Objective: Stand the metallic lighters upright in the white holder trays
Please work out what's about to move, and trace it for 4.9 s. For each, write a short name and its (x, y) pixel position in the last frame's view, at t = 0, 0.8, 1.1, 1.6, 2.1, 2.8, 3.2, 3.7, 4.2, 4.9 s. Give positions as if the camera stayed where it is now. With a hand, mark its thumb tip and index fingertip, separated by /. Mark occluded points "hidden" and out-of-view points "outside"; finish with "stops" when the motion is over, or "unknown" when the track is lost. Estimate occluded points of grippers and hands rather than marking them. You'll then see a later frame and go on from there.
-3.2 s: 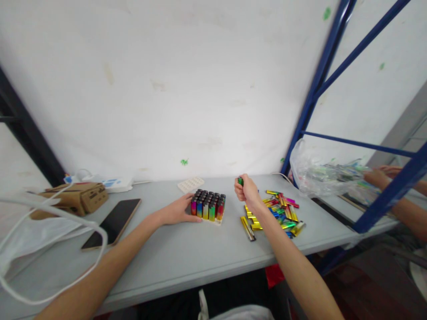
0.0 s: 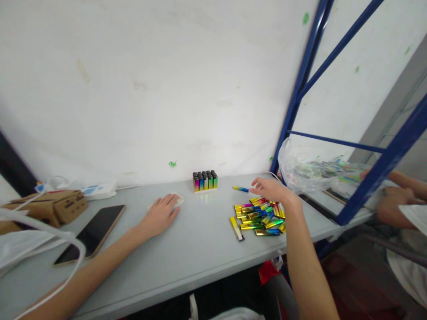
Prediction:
white holder tray: (175, 201) (191, 213) (194, 210) (203, 214) (201, 214) (201, 214) (200, 215) (198, 217) (200, 217) (202, 218)
blue-gold metallic lighter: (241, 189) (234, 196) (236, 196) (235, 182) (218, 183) (213, 187) (215, 192) (196, 205) (191, 207) (194, 205)
left hand: (179, 205)/(179, 196) (196, 223)/(197, 204) (198, 219)/(193, 205) (206, 223)/(201, 207) (206, 222)/(201, 208) (205, 223)/(200, 208) (203, 224)/(199, 209) (204, 224)/(201, 208) (204, 225)/(202, 208) (204, 226)/(204, 207)
right hand: (249, 192)/(250, 189) (238, 198)/(236, 195) (240, 199)/(241, 197) (235, 179)/(235, 178) (219, 173)/(220, 184) (212, 185)/(218, 192) (214, 189)/(221, 197) (203, 195)/(207, 200) (201, 200)/(206, 205) (198, 201)/(201, 201)

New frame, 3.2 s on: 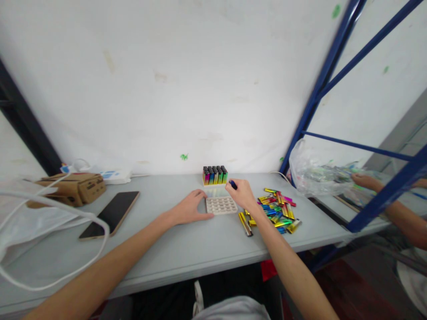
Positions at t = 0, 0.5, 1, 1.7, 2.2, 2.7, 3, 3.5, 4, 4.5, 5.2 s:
blue-gold metallic lighter: (233, 185) (216, 196) (213, 197) (214, 195) (205, 190) stops
green-gold metallic lighter: (270, 190) (270, 190) (270, 190) (270, 190) (270, 190) (257, 180) (250, 174) (225, 187) (225, 188) (223, 188) (226, 183)
right hand: (225, 184)/(232, 192) (215, 189)/(218, 194) (212, 193)/(216, 198) (208, 194)/(211, 194) (217, 192)/(218, 188) unknown

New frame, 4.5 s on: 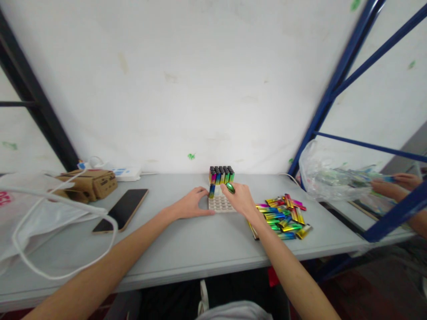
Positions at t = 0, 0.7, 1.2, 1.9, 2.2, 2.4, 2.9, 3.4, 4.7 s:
green-gold metallic lighter: (230, 188) (233, 184) (218, 198) (217, 198) (218, 198) (214, 190) stops
gold metallic lighter: (253, 229) (253, 229) (253, 229) (253, 229) (253, 229) (253, 229) (253, 229) (253, 220) (247, 217)
pile of metallic lighters: (284, 217) (284, 217) (284, 217) (284, 217) (284, 217) (284, 217) (279, 208) (279, 202) (269, 202)
right hand: (222, 185)/(227, 196) (225, 180)/(226, 186) (215, 194)/(219, 198) (216, 198)/(222, 194) (217, 196)/(223, 195) (239, 194)/(238, 192) (253, 213)/(254, 197) (242, 222)/(242, 203) (253, 191)/(250, 191)

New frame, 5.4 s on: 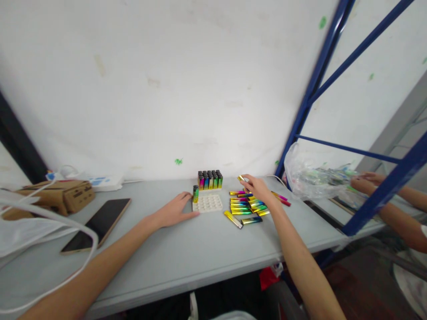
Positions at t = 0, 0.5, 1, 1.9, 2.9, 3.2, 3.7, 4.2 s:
white holder tray: (207, 204) (214, 207) (213, 209) (212, 208) (210, 212) (219, 204) (212, 211) (213, 211)
blue-gold metallic lighter: (244, 180) (226, 185) (217, 193) (218, 187) (196, 206) (194, 216) (202, 204) (203, 203)
left hand: (199, 212)/(197, 200) (206, 217)/(203, 203) (206, 217)/(203, 204) (206, 217)/(203, 204) (206, 218)/(203, 207) (203, 217)/(204, 213) (207, 216)/(204, 205) (207, 217)/(204, 204)
right hand: (241, 185)/(239, 182) (222, 179)/(223, 187) (210, 186)/(217, 197) (210, 185)/(213, 192) (207, 206)/(208, 209) (198, 219)/(190, 215) (201, 203)/(198, 199) (205, 201)/(203, 199)

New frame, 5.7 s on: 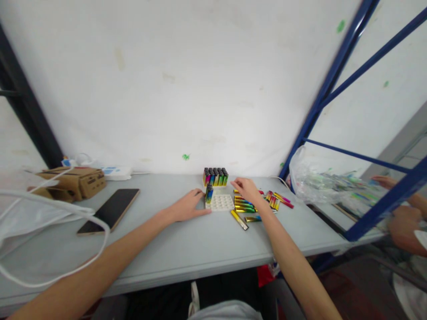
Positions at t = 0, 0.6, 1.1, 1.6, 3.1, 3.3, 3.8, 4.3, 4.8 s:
pink-gold metallic lighter: (238, 191) (241, 177) (231, 186) hidden (210, 201) stops
blue-gold metallic lighter: hidden hidden hidden hidden hidden hidden (241, 198) (241, 199) (234, 189)
right hand: (231, 184)/(232, 188) (238, 179)/(238, 178) (227, 177)/(228, 187) unknown

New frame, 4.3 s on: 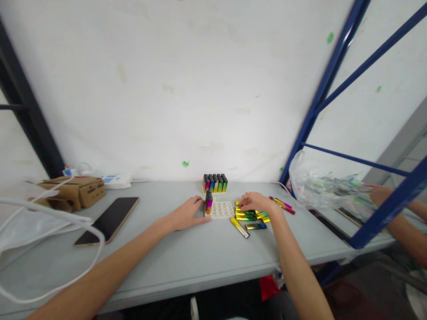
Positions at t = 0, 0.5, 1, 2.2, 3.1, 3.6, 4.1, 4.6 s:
blue-gold metallic lighter: (242, 204) (234, 193) (233, 190) (231, 193) (212, 205) (210, 207) stops
gold metallic lighter: (240, 228) (240, 228) (240, 228) (240, 228) (240, 228) (240, 228) (239, 223) (237, 199)
right hand: (243, 208)/(241, 206) (235, 187)/(233, 190) (230, 183)/(228, 191) (224, 191)/(228, 199) (213, 199)/(220, 208) (206, 212)/(216, 216) (239, 223)/(242, 218) (239, 203)/(239, 200)

